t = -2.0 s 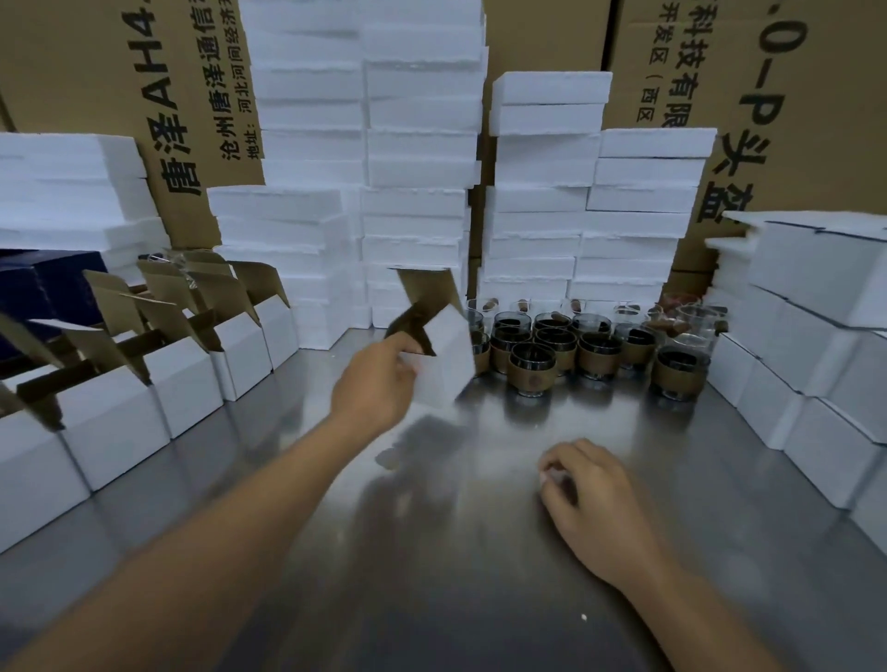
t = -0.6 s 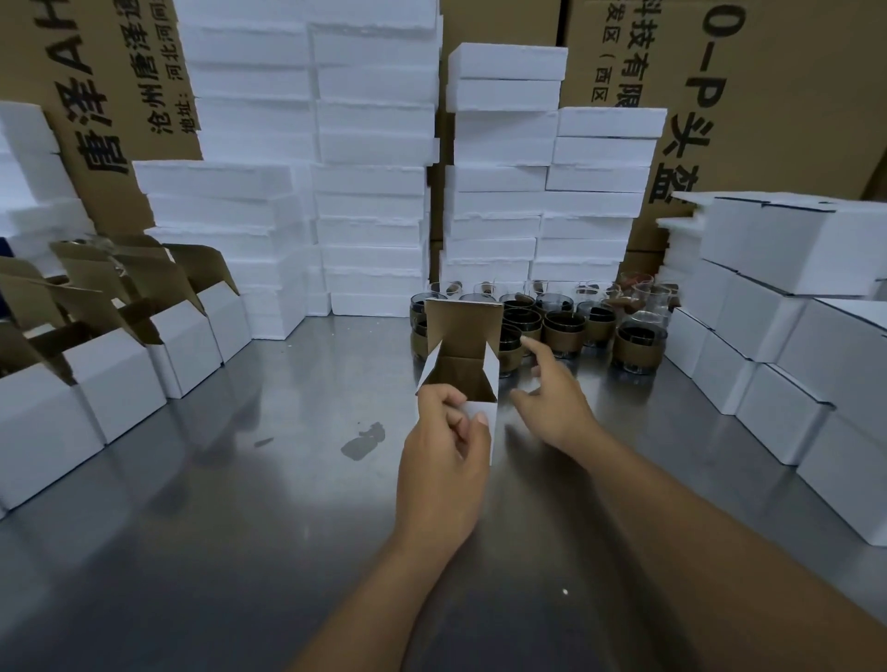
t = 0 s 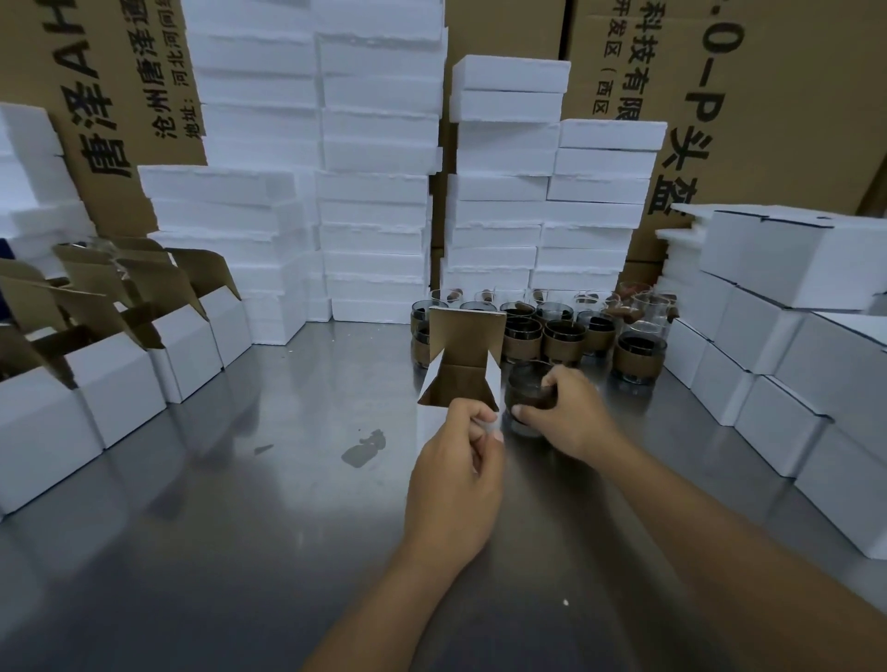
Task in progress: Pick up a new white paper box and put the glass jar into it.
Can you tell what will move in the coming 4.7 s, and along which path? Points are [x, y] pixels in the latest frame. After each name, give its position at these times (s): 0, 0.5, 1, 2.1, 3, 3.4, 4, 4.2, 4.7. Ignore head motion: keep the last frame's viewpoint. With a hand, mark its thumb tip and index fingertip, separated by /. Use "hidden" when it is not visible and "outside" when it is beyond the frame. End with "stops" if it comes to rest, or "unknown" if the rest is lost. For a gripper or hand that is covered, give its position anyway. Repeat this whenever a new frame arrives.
glass jar with brown sleeve: [531, 396] [568, 469] [562, 486] [595, 460] [574, 474] [579, 476] [595, 488] [598, 489] [603, 480]
left hand: [497, 427]/[503, 425] [509, 445]/[517, 434] [512, 443]/[530, 440] [527, 438]/[549, 424] [491, 427]/[526, 433] [497, 429]/[532, 429] [555, 485]/[547, 431] [559, 480]/[549, 430] [536, 443]/[556, 422]
right hand: [513, 404]/[539, 393] [526, 468]/[582, 411] [528, 479]/[547, 421] [608, 430]/[544, 449] [518, 498]/[581, 403] [520, 501]/[578, 410] [527, 492]/[576, 414] [525, 493]/[590, 402] [552, 460]/[597, 404]

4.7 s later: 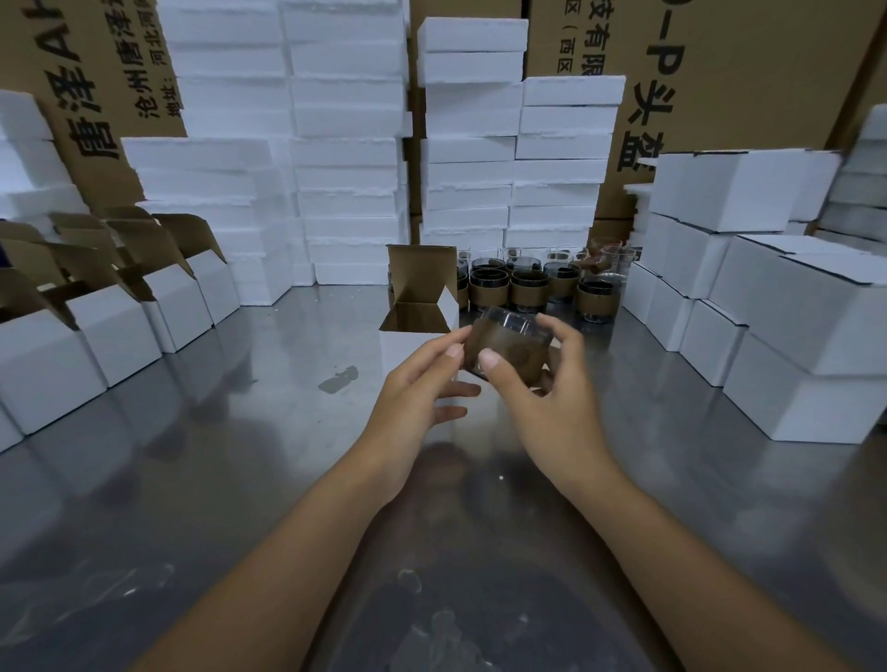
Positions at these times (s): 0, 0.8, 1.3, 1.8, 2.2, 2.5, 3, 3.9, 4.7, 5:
white paper box: [419, 338] [419, 338] [419, 338] [419, 338] [423, 345] [444, 366] [515, 396] [509, 403] stops
glass jar with brown sleeve: [506, 349] [513, 363] [495, 358] [496, 357] [493, 356] [514, 331] [510, 317] [518, 339] [493, 368] [503, 375]
left hand: [465, 339]/[484, 322] [470, 351]/[493, 329] [448, 336]/[474, 324] [418, 347]/[415, 319] [411, 351]/[401, 320] [450, 357]/[448, 351] [494, 381]/[477, 386] [494, 385]/[475, 386] [505, 387]/[477, 387] [470, 336]/[468, 298]
right hand: [482, 355]/[525, 312] [535, 315]/[499, 352] [458, 389]/[511, 322] [464, 389]/[512, 312] [461, 389]/[511, 315] [471, 364]/[541, 287] [474, 358]/[532, 282] [487, 357]/[535, 347] [501, 360]/[486, 384] [542, 332]/[555, 307]

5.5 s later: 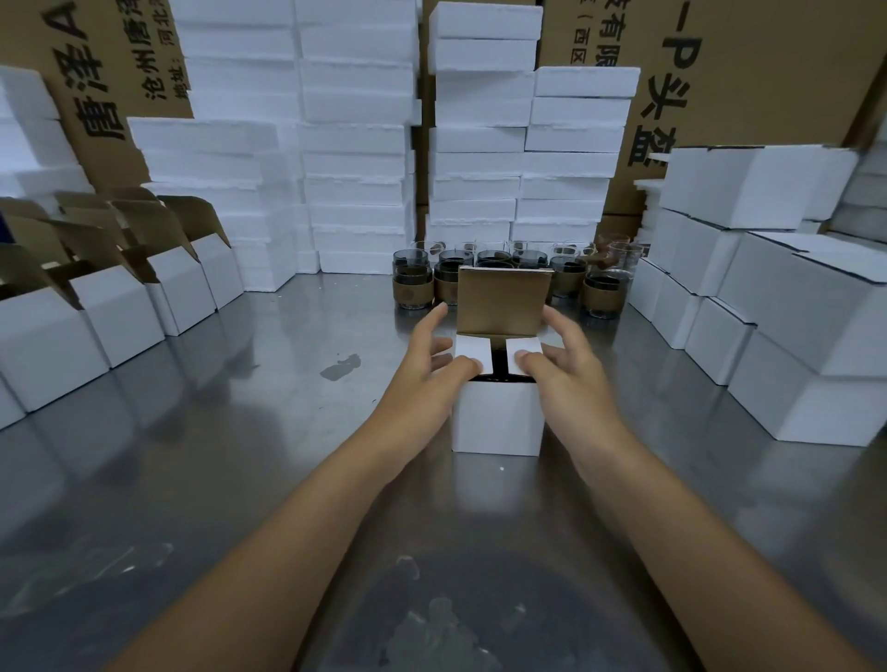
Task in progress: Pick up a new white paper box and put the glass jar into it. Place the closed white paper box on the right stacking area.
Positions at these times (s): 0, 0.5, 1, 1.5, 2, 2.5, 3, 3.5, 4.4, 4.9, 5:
white paper box: [498, 395] [500, 395] [497, 395] [491, 394] [474, 396] [486, 388] [614, 259] [828, 191] [773, 187] stops
left hand: [473, 352]/[454, 295] [459, 340]/[486, 336] [463, 331]/[480, 333] [458, 356]/[472, 311] [458, 358]/[451, 310] [444, 339]/[442, 317] [439, 349]/[445, 331] [446, 351]/[455, 340] [454, 357]/[465, 344] [445, 360]/[453, 347] [443, 363]/[450, 348]
right hand: [517, 349]/[526, 297] [550, 319]/[516, 329] [489, 348]/[502, 335] [527, 347]/[494, 347] [458, 375]/[493, 327] [450, 395]/[519, 307] [605, 248]/[676, 167] [804, 169]/outside [690, 129]/[701, 82] [533, 380]/[527, 381] [532, 385]/[528, 386]

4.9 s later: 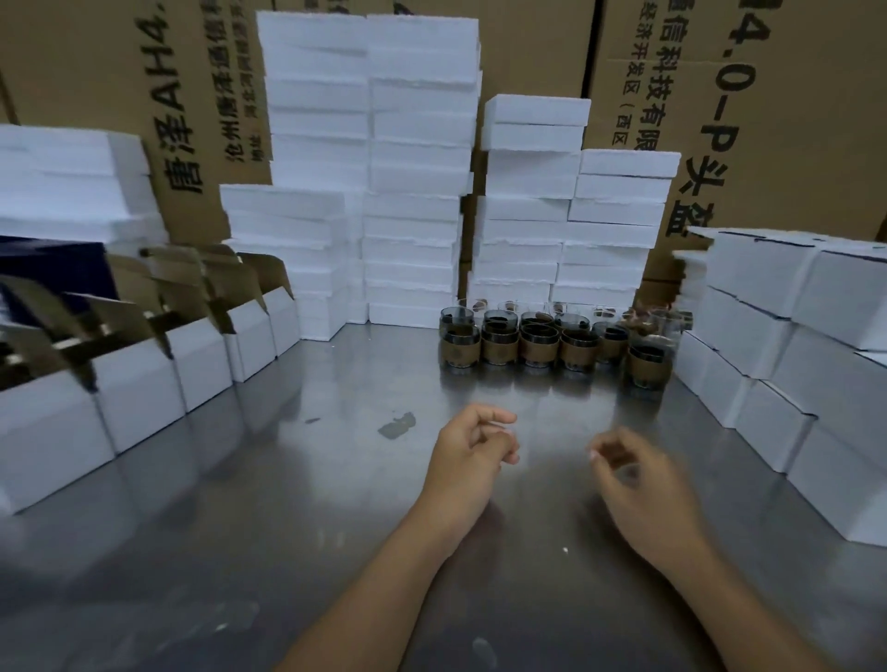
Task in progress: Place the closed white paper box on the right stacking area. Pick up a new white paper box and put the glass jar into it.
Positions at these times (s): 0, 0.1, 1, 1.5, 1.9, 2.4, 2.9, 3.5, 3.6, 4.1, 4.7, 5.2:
white paper box: [39, 441] [39, 441] outside [118, 372] [458, 414] [533, 447] [535, 428] [541, 414] stops
glass jar with brown sleeve: [647, 367] [647, 367] [647, 367] [647, 367] [647, 367] [647, 367] [647, 367] [647, 367] [645, 363] [644, 371] [565, 452] [566, 451]
left hand: [506, 432]/[516, 421] [504, 435]/[514, 422] [44, 421]/[27, 376] [160, 343]/[185, 309] [481, 386]/[503, 355] [534, 377]/[529, 363] [522, 425]/[521, 406] [520, 439]/[526, 410] [521, 439]/[526, 407] [514, 432]/[523, 391] [540, 434]/[558, 437] [542, 440]/[550, 434]
right hand: [589, 455]/[584, 457] [588, 460]/[585, 462] [583, 477]/[576, 478] [579, 473]/[572, 474] [535, 477]/[546, 420] [520, 465]/[561, 384] [567, 441]/[562, 392] [652, 379]/[667, 344] [643, 378]/[652, 350] [624, 360]/[651, 362] [580, 423]/[540, 426] [583, 419]/[540, 426]

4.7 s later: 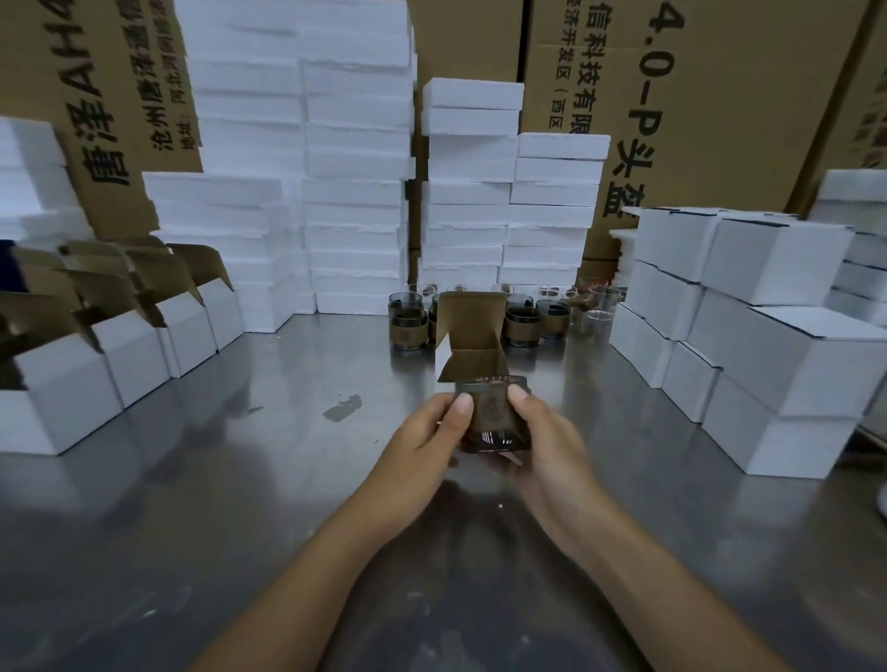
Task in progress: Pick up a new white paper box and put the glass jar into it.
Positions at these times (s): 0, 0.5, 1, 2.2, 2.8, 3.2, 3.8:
glass jar with brown sleeve: [493, 414] [497, 414] [520, 412] [497, 417] [501, 411] [499, 412] [508, 411]
left hand: [467, 398]/[490, 402] [471, 404]/[484, 401] [485, 420]/[484, 412] [455, 394]/[478, 400] [494, 430]/[478, 384] [504, 457]/[476, 382] [474, 409]/[487, 395]
right hand: [507, 386]/[473, 393] [511, 384]/[475, 395] [544, 378]/[478, 400] [457, 438]/[510, 374] [465, 443]/[505, 373] [475, 452]/[493, 374] [510, 381]/[486, 397]

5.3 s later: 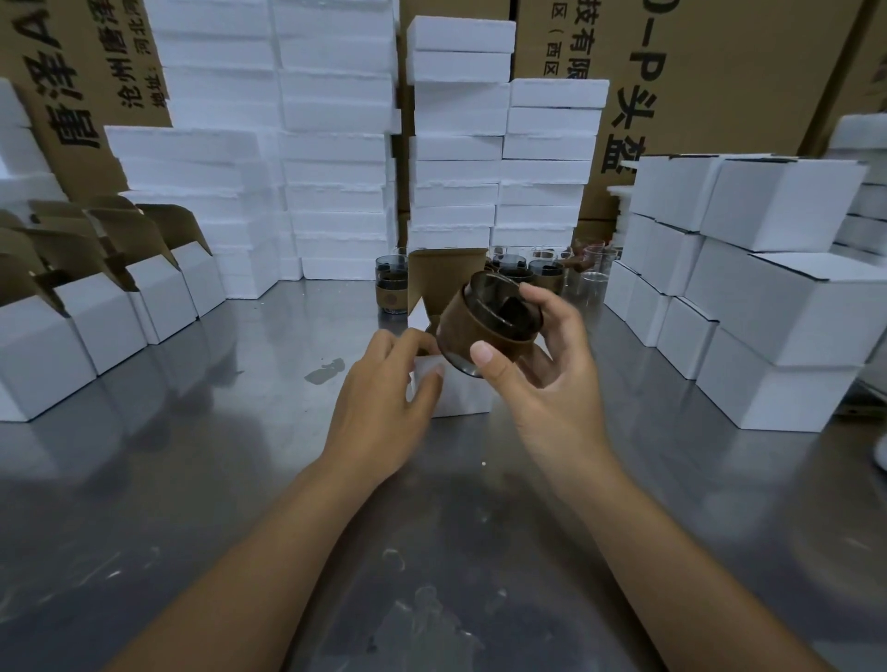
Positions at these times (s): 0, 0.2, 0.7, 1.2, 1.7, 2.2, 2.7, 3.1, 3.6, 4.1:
white paper box: [449, 366] [461, 383] [497, 400] [494, 401] [495, 402] [485, 406] [482, 407] [478, 406] [475, 402] [475, 391]
glass jar with brown sleeve: [488, 324] [490, 312] [511, 320] [492, 360] [492, 374] hidden hidden hidden hidden hidden
left hand: [442, 362]/[439, 343] [455, 369]/[450, 357] [486, 385]/[479, 385] [479, 384]/[468, 386] [448, 333]/[427, 297] [456, 363]/[448, 305] [442, 354]/[455, 343] [439, 340]/[449, 349] [442, 361]/[440, 335] [448, 363]/[430, 329]
right hand: [469, 351]/[511, 289] [477, 335]/[516, 285] [499, 331]/[518, 298] [483, 365]/[483, 373] [543, 326]/[554, 299] [496, 365]/[511, 305] [512, 316]/[494, 329] [464, 367]/[479, 352] [506, 353]/[495, 326] [443, 413]/[517, 321]

